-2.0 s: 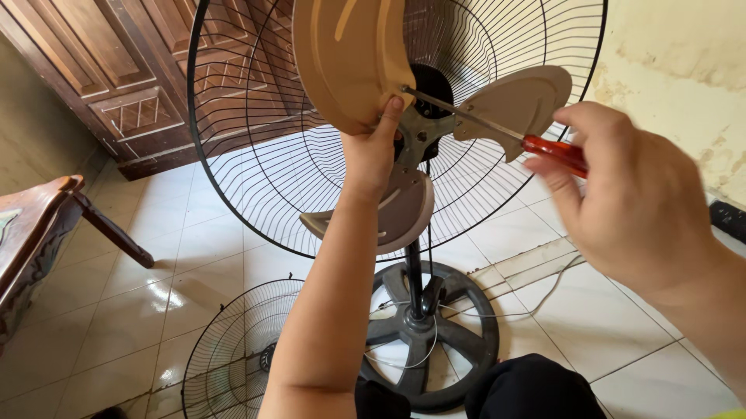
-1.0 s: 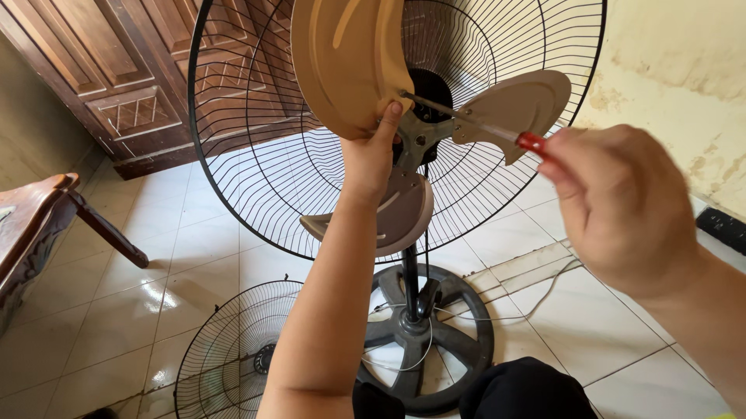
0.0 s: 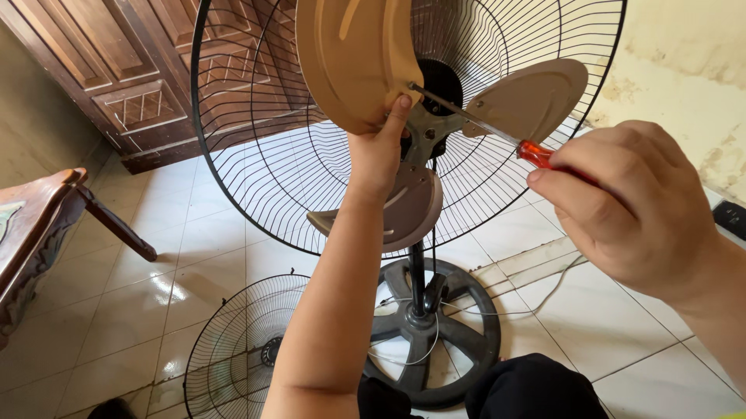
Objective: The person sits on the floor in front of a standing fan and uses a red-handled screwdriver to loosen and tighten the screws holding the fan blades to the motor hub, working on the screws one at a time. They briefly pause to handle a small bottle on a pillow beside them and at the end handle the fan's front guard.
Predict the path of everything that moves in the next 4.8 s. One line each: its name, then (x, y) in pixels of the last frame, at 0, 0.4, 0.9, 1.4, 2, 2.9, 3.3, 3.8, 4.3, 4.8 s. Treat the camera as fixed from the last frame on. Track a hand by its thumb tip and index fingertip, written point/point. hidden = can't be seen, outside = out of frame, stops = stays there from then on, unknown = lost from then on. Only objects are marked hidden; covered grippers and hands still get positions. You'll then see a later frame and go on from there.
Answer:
red-handled screwdriver: (516, 143) (521, 135) (520, 132) (515, 142) (508, 148) (516, 139) (521, 139) (523, 158) (540, 150) (521, 153)
three-blade fan propeller: (423, 126) (420, 126) (419, 128) (417, 131) (416, 132) (419, 132) (420, 132) (420, 134) (419, 140) (414, 143)
left hand: (407, 97)/(408, 97) (400, 102)/(398, 89) (398, 105)/(399, 92) (397, 109)/(398, 96) (396, 111)/(397, 99) (399, 108)/(402, 95) (402, 106)/(405, 94) (401, 109)/(401, 101) (398, 116)/(397, 103) (396, 118)/(399, 106)
right hand: (551, 182)/(541, 178) (556, 166)/(582, 134) (555, 173)/(594, 130) (525, 189)/(575, 137) (540, 187)/(566, 159) (538, 172)/(546, 143) (540, 152)/(549, 140) (551, 176)/(554, 161) (560, 171)/(565, 146) (546, 170)/(550, 149)

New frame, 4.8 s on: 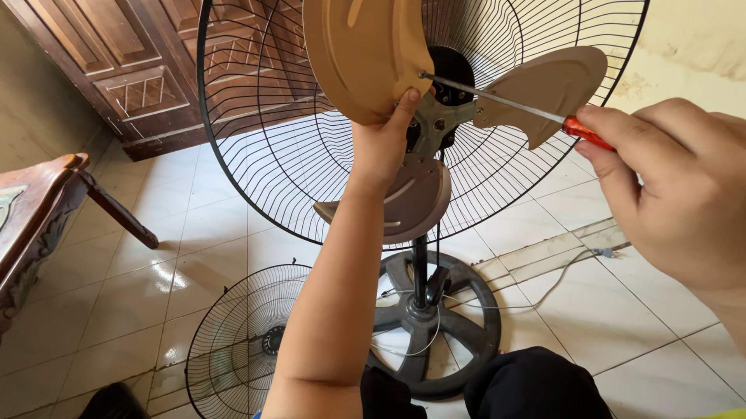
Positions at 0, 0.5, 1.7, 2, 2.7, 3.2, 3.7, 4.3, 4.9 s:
red-handled screwdriver: (554, 119) (555, 115) (557, 121) (552, 129) (540, 126) (556, 114) (550, 133) (558, 202) (288, 350)
three-blade fan propeller: (432, 118) (433, 118) (433, 121) (433, 121) (435, 118) (438, 116) (440, 122) (450, 124) (450, 124)
left hand: (415, 91)/(418, 79) (414, 92)/(419, 78) (413, 93)/(418, 82) (412, 94)/(415, 82) (415, 92)/(420, 78) (419, 86)/(421, 78) (417, 89)/(415, 80) (339, 180)/(325, 157) outside
right hand: (580, 137)/(588, 113) (585, 137)/(591, 111) (586, 141)/(593, 113) (574, 154)/(577, 126) (563, 164)/(567, 131) (573, 131)/(585, 112) (569, 150)/(572, 138) (598, 223)/(572, 213) (303, 393)/(304, 392)

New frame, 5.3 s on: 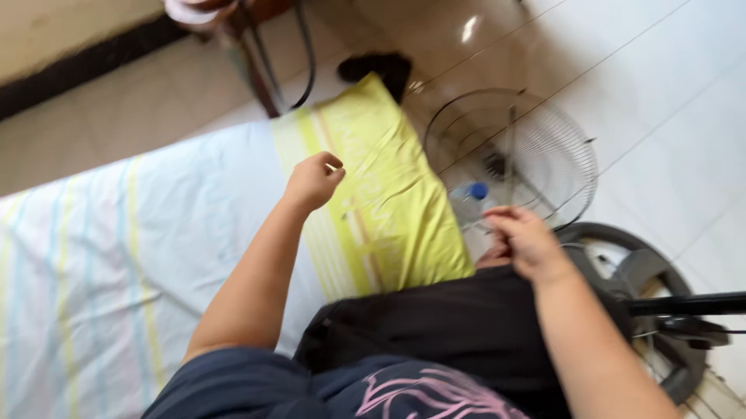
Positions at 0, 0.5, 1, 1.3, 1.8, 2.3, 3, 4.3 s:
red-handled screwdriver: (509, 180) (481, 199) (499, 192) (491, 191) (588, 231) outside hidden hidden
small metal screw: (345, 216) (404, 217) (476, 218) (484, 219) (560, 243) outside outside outside
left hand: (343, 175)/(338, 169) (337, 215)/(335, 205) (475, 211)/(473, 212) (477, 219)/(473, 218) (508, 214)/(509, 215) outside unknown
right hand: (490, 220)/(489, 216) (471, 232)/(469, 230) (478, 225)/(480, 212) (484, 225)/(486, 223) (555, 249)/(556, 247) outside outside unknown

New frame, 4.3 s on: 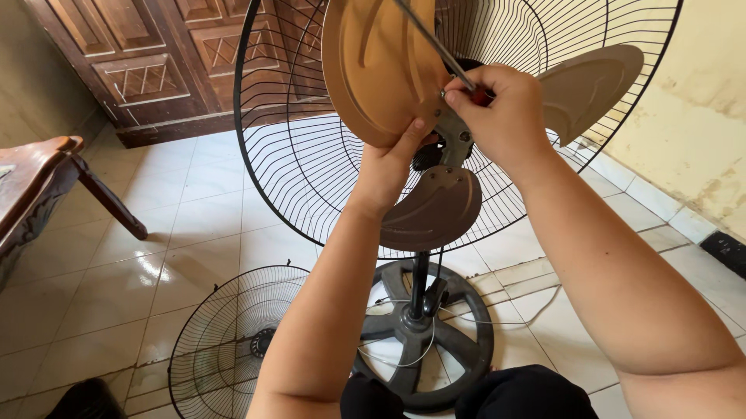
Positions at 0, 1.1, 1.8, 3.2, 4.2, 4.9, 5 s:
red-handled screwdriver: (449, 58) (491, 52) (507, 76) (566, 170) (574, 138) (583, 140) (583, 146)
small metal screw: (443, 93) (446, 92) (445, 95) (454, 98) (453, 98) (455, 104) (458, 104)
left hand: (418, 121)/(426, 108) (421, 119)/(429, 110) (421, 122)/(429, 112) (422, 123)/(432, 117) (423, 124)/(434, 120) stops
right hand: (450, 94)/(452, 89) (456, 90)/(459, 88) (502, 133)/(500, 122) (595, 198)/(608, 173) (601, 169)/(617, 142) (626, 165)/(666, 119) (628, 176)/(665, 144)

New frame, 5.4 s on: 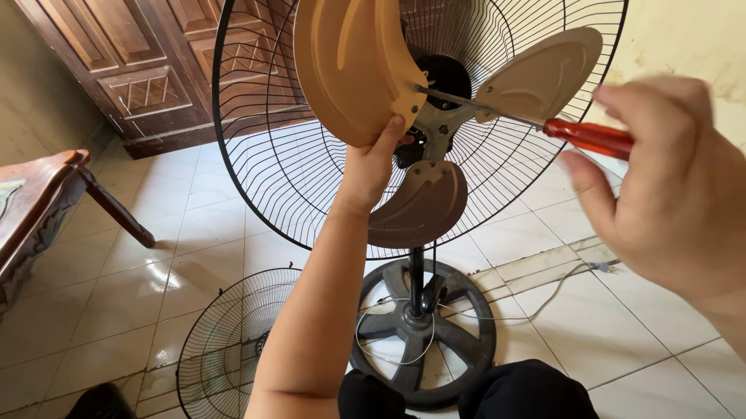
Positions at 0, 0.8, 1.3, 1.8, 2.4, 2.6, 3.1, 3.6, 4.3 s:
red-handled screwdriver: (536, 125) (530, 147) (529, 142) (531, 150) (537, 135) (521, 155) (518, 160) (521, 159) (528, 155)
small metal screw: (417, 88) (420, 101) stops
right hand: (578, 152)/(611, 104) (567, 179)/(606, 131) (569, 166)/(587, 140) (559, 181)/(577, 140) (584, 166)/(607, 140) (571, 179)/(558, 183) (559, 199)/(554, 197) (554, 201)/(548, 179) (554, 201)/(577, 162)

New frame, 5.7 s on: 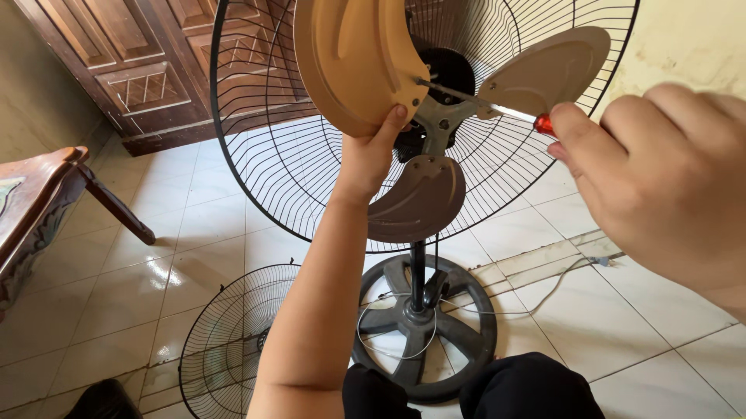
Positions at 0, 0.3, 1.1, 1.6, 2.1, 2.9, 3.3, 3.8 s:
red-handled screwdriver: (530, 119) (547, 114) (533, 124) (530, 124) (535, 135) (566, 116) (549, 123) (553, 123)
right hand: (558, 154)/(566, 118) (593, 116)/(595, 115) (549, 156)/(572, 131) (548, 140)/(563, 131) (557, 149)/(567, 137) (585, 140)/(600, 116) (571, 150)/(582, 124) (573, 149)/(584, 124)

